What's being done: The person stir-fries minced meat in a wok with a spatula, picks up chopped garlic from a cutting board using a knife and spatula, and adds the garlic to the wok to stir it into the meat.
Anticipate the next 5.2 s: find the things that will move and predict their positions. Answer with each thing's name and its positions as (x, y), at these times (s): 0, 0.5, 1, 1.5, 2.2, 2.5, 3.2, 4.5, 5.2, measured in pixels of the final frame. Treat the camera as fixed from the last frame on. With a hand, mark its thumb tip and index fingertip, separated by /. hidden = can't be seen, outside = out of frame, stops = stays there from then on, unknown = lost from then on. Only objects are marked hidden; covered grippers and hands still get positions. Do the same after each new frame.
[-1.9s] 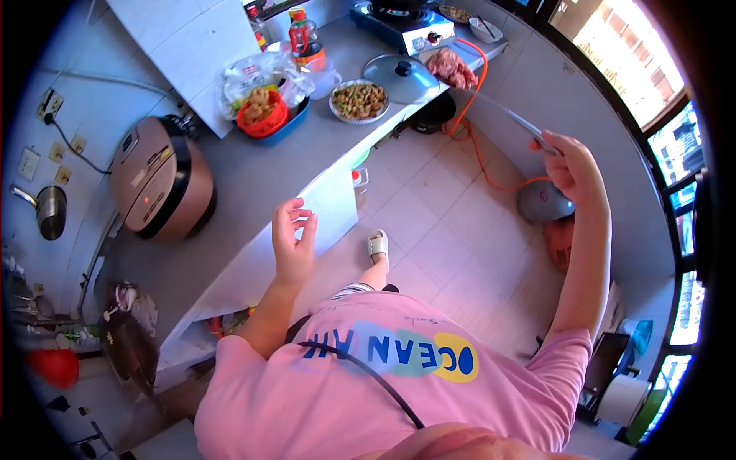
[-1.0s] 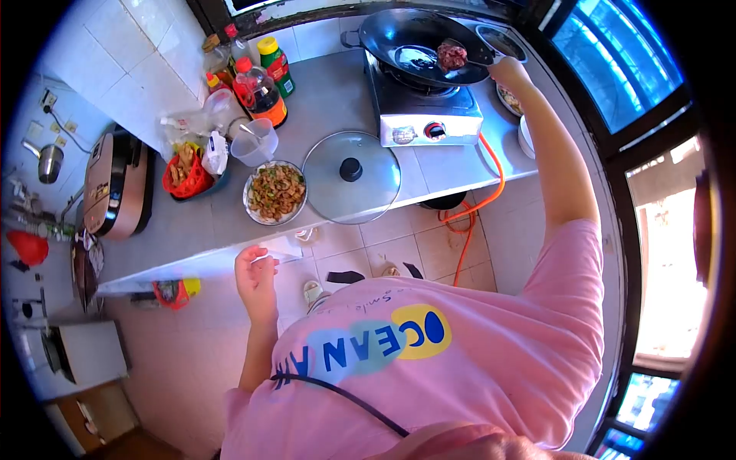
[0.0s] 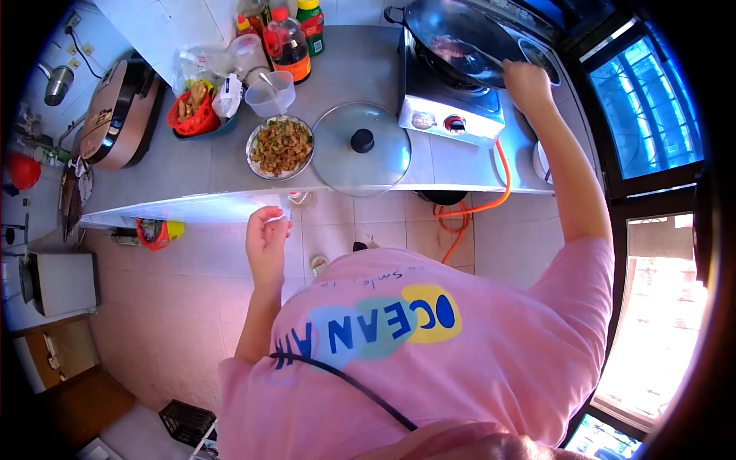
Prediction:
metal spatula: (473, 48) (470, 53) (475, 57) (488, 48) (480, 45) (478, 40) (485, 34) (494, 46) (474, 36)
minced meat: (449, 48) (448, 48) (455, 58) (454, 55) (462, 57) (465, 57) (463, 53) (452, 41) (447, 39)
left hand: (282, 217)/(278, 208) (274, 219)/(267, 208) (274, 223)/(268, 215) (281, 219)/(280, 211) (277, 219)/(275, 213) (285, 212)/(284, 207) (287, 214)/(285, 209) (315, 206)/(316, 202) (318, 209)/(317, 205)
right hand: (509, 71)/(511, 70) (518, 75)/(523, 77) (513, 81)/(514, 82) (523, 61)/(528, 59) (527, 69)/(530, 70) (511, 56)/(516, 55) (519, 60)/(523, 59) (535, 64)/(539, 67) (519, 63)/(517, 54)

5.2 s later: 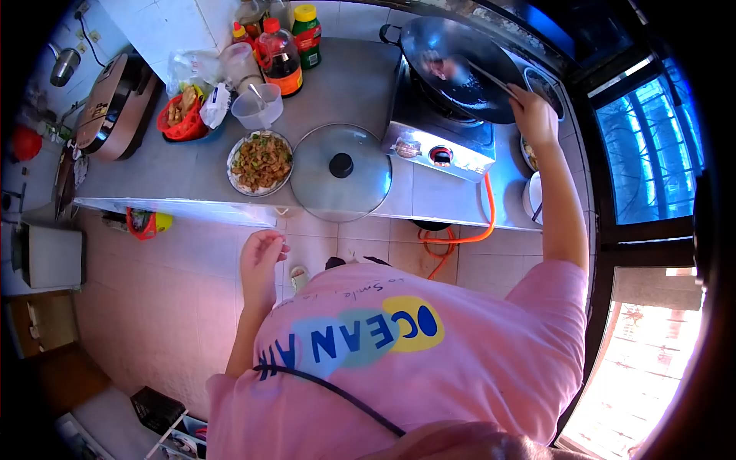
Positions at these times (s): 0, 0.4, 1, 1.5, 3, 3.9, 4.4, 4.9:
metal spatula: (469, 64) (472, 71) (468, 62) (468, 86) (481, 89) (484, 87) (482, 77) (509, 87)
minced meat: (439, 66) (451, 92) (456, 92) hidden (470, 107) (453, 81) (443, 66) (440, 63)
left hand: (278, 238)/(278, 233) (281, 228)/(281, 223) (243, 240)/(245, 235) (234, 241)/(233, 236) (321, 229)/(316, 222) (319, 232)/(316, 225) (329, 225)/(326, 218) (324, 224)/(321, 219)
right hand: (515, 98)/(515, 87) (511, 94)/(514, 91) (495, 77)/(499, 77) (508, 116)/(505, 115) (537, 126)/(535, 111) (531, 118)/(528, 105) (526, 104)/(525, 92) (544, 85)/(546, 90)

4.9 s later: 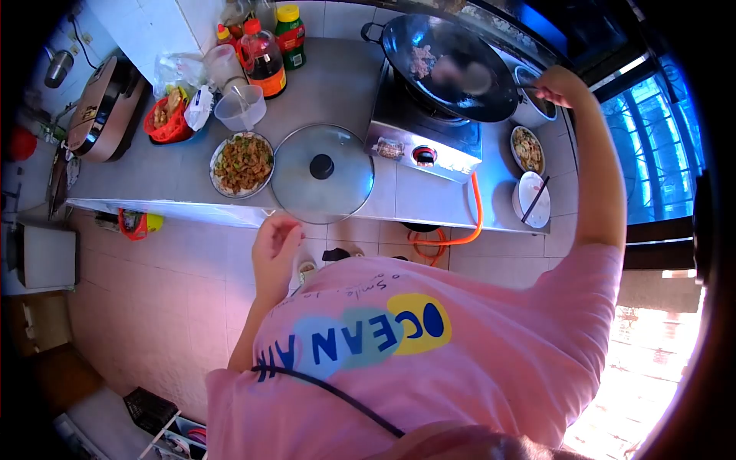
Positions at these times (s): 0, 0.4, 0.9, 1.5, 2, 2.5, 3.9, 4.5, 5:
metal spatula: (496, 84) (459, 54) (453, 63) (453, 67) (449, 84) (445, 69) (452, 73) (461, 91) (448, 66)
minced meat: (423, 61) (427, 59) hidden hidden (438, 80) (434, 75) (433, 88) (436, 76) (437, 66)
left hand: (296, 227)/(294, 221) (287, 230)/(285, 225) (302, 218)/(300, 211) (290, 221)/(287, 216) (286, 223)/(283, 217) (290, 222)/(286, 216) (293, 220)/(289, 215) (311, 216)/(308, 210) (318, 218)/(314, 213)
right hand: (533, 81)/(535, 86) (501, 75)/(501, 76) (497, 91)/(495, 80) (496, 98)/(494, 90) (509, 115)/(504, 102) (506, 101)/(502, 87) (510, 107)/(505, 92) (524, 121)/(522, 109) (496, 98)/(494, 85)

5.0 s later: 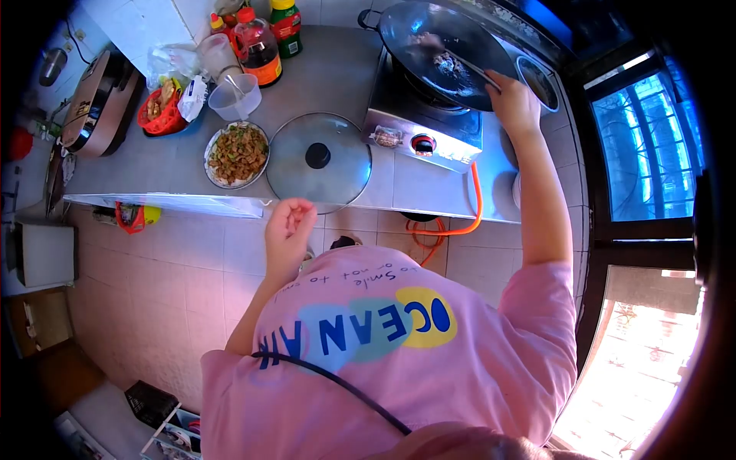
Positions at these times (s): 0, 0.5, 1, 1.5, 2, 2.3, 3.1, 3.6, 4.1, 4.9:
metal spatula: (449, 53) (484, 53) (453, 32) (454, 43) (442, 53) (440, 42) (449, 60) (459, 49) (462, 45) (485, 94)
minced meat: (437, 53) (425, 46) (419, 48) (434, 68) (431, 66) (431, 57) (438, 74) (435, 65) (431, 57) (437, 66)
left hand: (312, 210)/(308, 204) (314, 206)/(310, 200) (303, 211)/(300, 206) (312, 202)/(309, 196) (297, 203)/(294, 198) (301, 205)/(298, 199) (287, 206)/(283, 199) (302, 205)/(298, 198) (306, 202)/(302, 197) (321, 209)/(317, 202)
right hand: (498, 87)/(496, 73) (525, 73)/(530, 76) (496, 62)/(495, 52) (493, 75)/(490, 63) (505, 103)/(502, 89) (488, 83)/(486, 68) (514, 101)/(510, 85) (500, 84)/(502, 73) (493, 74)/(493, 61) (550, 131)/(546, 115)

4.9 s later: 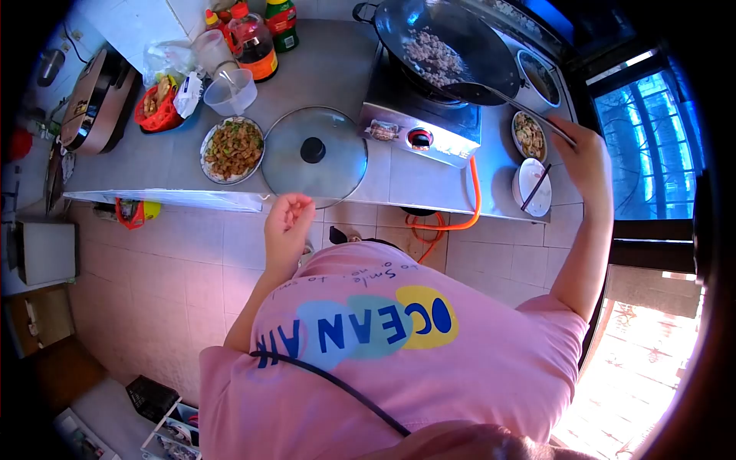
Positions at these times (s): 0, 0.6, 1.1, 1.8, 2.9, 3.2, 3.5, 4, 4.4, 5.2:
metal spatula: (482, 87) (467, 52) (511, 62) (470, 46) (454, 58) (460, 89) (461, 58) (476, 52) (494, 104) (485, 95)
minced meat: (434, 59) (433, 47) (433, 44) (436, 62) (428, 68) (432, 75) (433, 72) (436, 75) (445, 84) (440, 69)
steel gas stove: (422, 115) (422, 115) (424, 114) (431, 136) stops
left hand: (313, 204)/(309, 198) (343, 174)/(338, 162) (363, 108)/(358, 105) (397, 157)/(394, 155) (398, 180)/(402, 181) (357, 182)/(358, 183) (329, 196)/(331, 194) (301, 203)/(304, 201) (323, 207)/(325, 207) (341, 213)/(341, 211)
right hand: (549, 126)/(545, 110) (523, 84)/(521, 71) (550, 75)/(550, 78) (525, 85)/(522, 71) (500, 92)/(499, 80) (524, 129)/(520, 113) (504, 95)/(504, 85) (507, 84)/(508, 72) (551, 144)/(548, 128) (548, 124)/(543, 110)

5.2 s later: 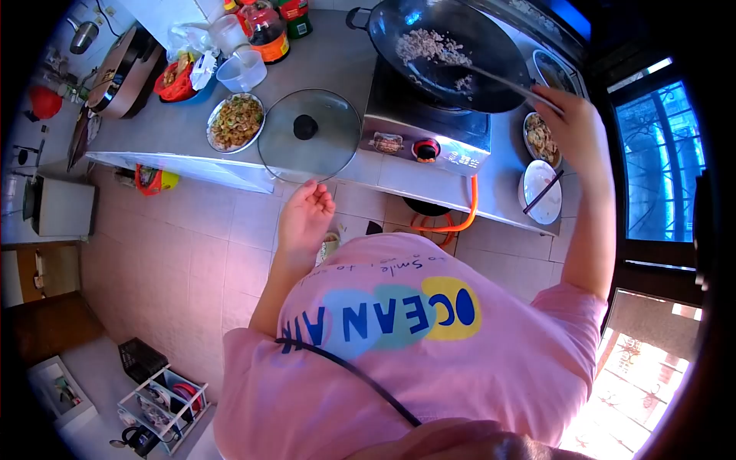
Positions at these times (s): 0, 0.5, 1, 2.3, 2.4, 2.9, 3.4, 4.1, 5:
metal spatula: (465, 67) (492, 85) (482, 63) (447, 43) (456, 54) (502, 56) (574, 75) (565, 93) (581, 110)
left hand: (313, 182)/(314, 180) (301, 177)/(303, 176) (314, 177)/(315, 175) (372, 164)/(376, 169) (391, 161)/(397, 169) (418, 156)/(428, 157) (405, 159)/(423, 169) (398, 175)/(410, 179) (397, 160)/(406, 168)
right hand: (538, 98)/(533, 84) (565, 111)/(560, 95) (545, 82)/(543, 73) (501, 77)/(498, 65) (511, 90)/(508, 75) (543, 104)/(547, 105) (595, 119)/(586, 121) (577, 106)/(574, 110) (609, 149)/(601, 152)

